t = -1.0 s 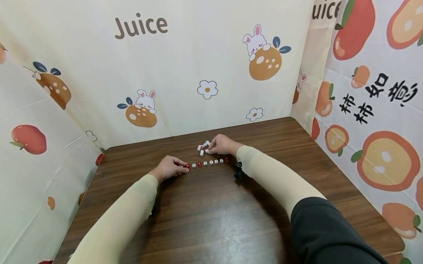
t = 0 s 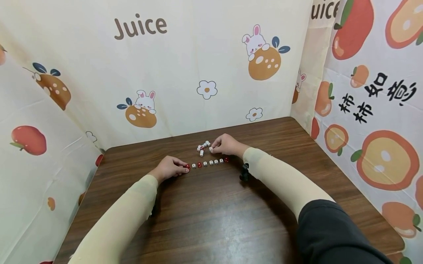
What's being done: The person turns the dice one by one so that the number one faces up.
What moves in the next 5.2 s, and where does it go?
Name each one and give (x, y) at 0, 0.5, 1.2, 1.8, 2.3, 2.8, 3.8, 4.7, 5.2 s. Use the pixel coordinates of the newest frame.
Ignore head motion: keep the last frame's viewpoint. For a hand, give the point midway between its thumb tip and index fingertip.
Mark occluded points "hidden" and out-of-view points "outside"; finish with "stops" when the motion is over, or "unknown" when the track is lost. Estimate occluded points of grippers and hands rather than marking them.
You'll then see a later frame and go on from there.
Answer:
white die: (211, 149) (221, 147) (228, 150) (232, 157) stops
right hand: (211, 152) (221, 150) (228, 154) (233, 160) (233, 162) (234, 161) (234, 161) (232, 159) (224, 148)

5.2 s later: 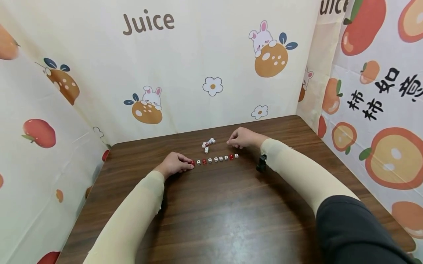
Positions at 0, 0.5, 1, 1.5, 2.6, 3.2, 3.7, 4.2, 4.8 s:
white die: (214, 142) (214, 142) (214, 142) (215, 142) (215, 142) (213, 143) (212, 143) (204, 147) (198, 153)
right hand: (229, 145) (217, 143) (217, 143) (218, 144) (215, 147) (213, 146) (213, 145) (203, 150) (198, 157)

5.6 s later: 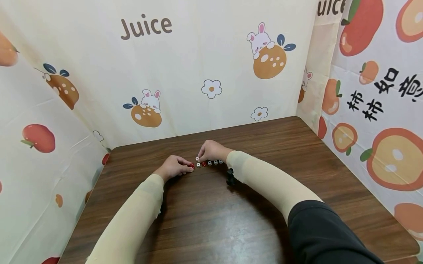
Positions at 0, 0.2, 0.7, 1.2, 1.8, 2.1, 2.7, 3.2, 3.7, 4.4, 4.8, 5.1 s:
right hand: (198, 162) (197, 160) (209, 150) (210, 154) (210, 154) (208, 156) (208, 158) (208, 157) (205, 157) (204, 159) stops

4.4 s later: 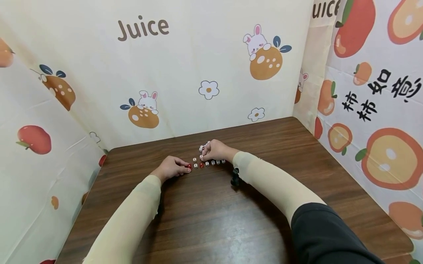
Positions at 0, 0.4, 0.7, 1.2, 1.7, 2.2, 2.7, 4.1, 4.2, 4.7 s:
right hand: (202, 160) (201, 161) (201, 162) (201, 162) (203, 153) (207, 153) (208, 154) (205, 156) stops

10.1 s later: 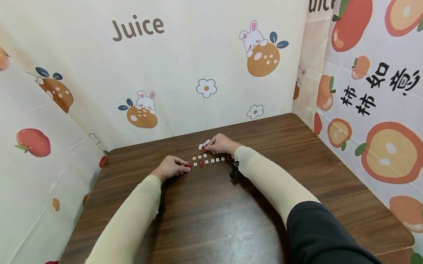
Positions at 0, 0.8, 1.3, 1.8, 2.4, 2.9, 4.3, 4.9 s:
right hand: (207, 150) (206, 150) (206, 152) (207, 151) (211, 154) (211, 155) (212, 147) (213, 141)

